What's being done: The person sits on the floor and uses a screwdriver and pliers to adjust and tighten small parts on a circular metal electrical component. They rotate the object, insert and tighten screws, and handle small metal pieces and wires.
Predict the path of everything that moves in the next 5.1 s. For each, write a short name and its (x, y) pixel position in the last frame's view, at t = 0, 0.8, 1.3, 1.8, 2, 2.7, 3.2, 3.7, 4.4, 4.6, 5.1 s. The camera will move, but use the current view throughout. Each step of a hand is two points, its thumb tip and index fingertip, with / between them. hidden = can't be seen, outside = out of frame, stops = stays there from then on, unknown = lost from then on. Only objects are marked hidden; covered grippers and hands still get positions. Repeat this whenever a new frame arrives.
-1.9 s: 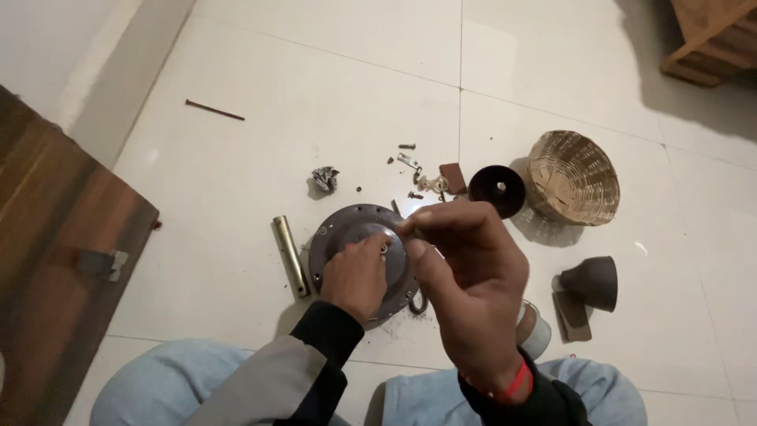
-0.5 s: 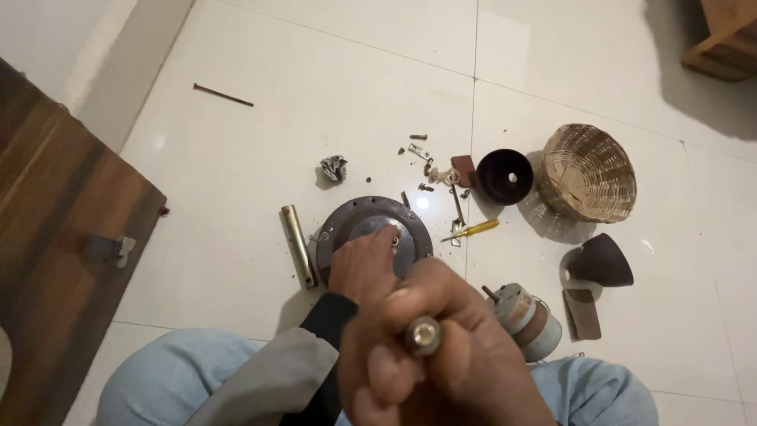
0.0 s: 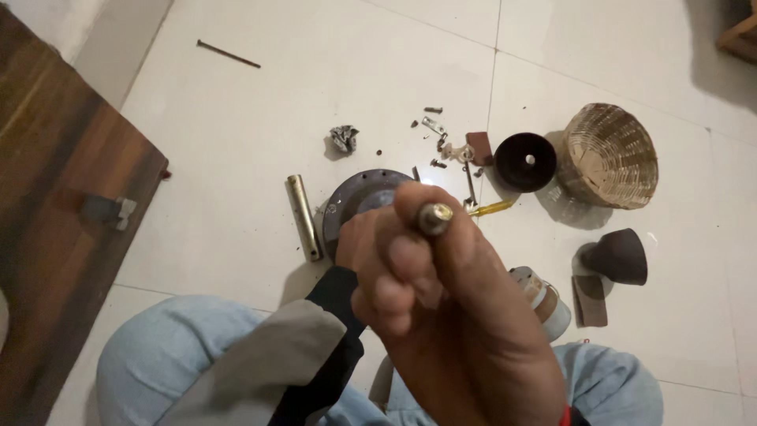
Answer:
small metal screw: (435, 218) (424, 208) (458, 219) (494, 228) (497, 227) (516, 229) (474, 207) (443, 214) (449, 208) (445, 227) (442, 226)
round dark metal fan motor housing: (376, 222) (382, 224) (383, 223) (384, 225) (385, 225) (383, 227) (384, 228) (386, 233) stops
left hand: (422, 227)/(411, 232) (422, 229)/(410, 227) (412, 229)/(406, 222) (404, 224)/(404, 216) (404, 224)/(404, 214) (407, 221)/(406, 212) (400, 227)/(404, 212) (411, 229)/(396, 228) (415, 226)/(404, 225) stops
right hand: (468, 220)/(409, 207) (450, 211)/(407, 191) (484, 225)/(440, 205) (515, 232)/(474, 207) (519, 235)/(476, 210) (536, 234)/(500, 212) (488, 214)/(475, 209) (452, 216)/(448, 211) (451, 214)/(454, 205) (449, 228)/(452, 217) (449, 229)/(447, 225)

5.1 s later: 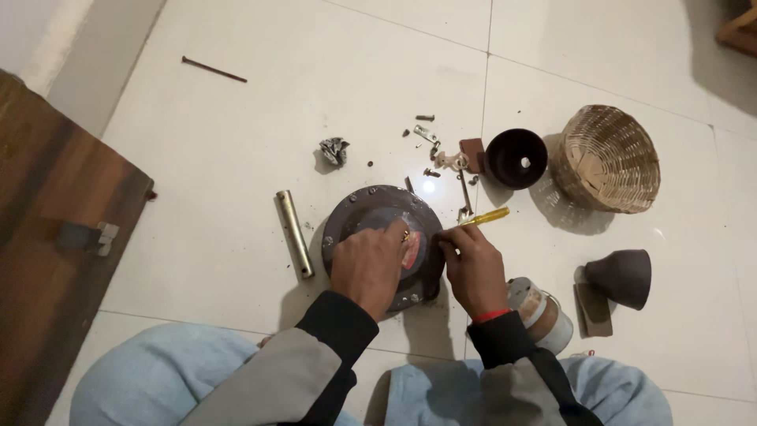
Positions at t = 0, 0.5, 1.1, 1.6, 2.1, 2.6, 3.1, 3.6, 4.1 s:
right hand: (444, 241)/(443, 236) (444, 245)/(442, 237) (447, 249)/(443, 241) (447, 248)/(446, 239) (459, 250)/(443, 238) (443, 247)/(442, 238) (444, 247)/(444, 239) (443, 247)/(444, 241) (447, 253)/(447, 242)

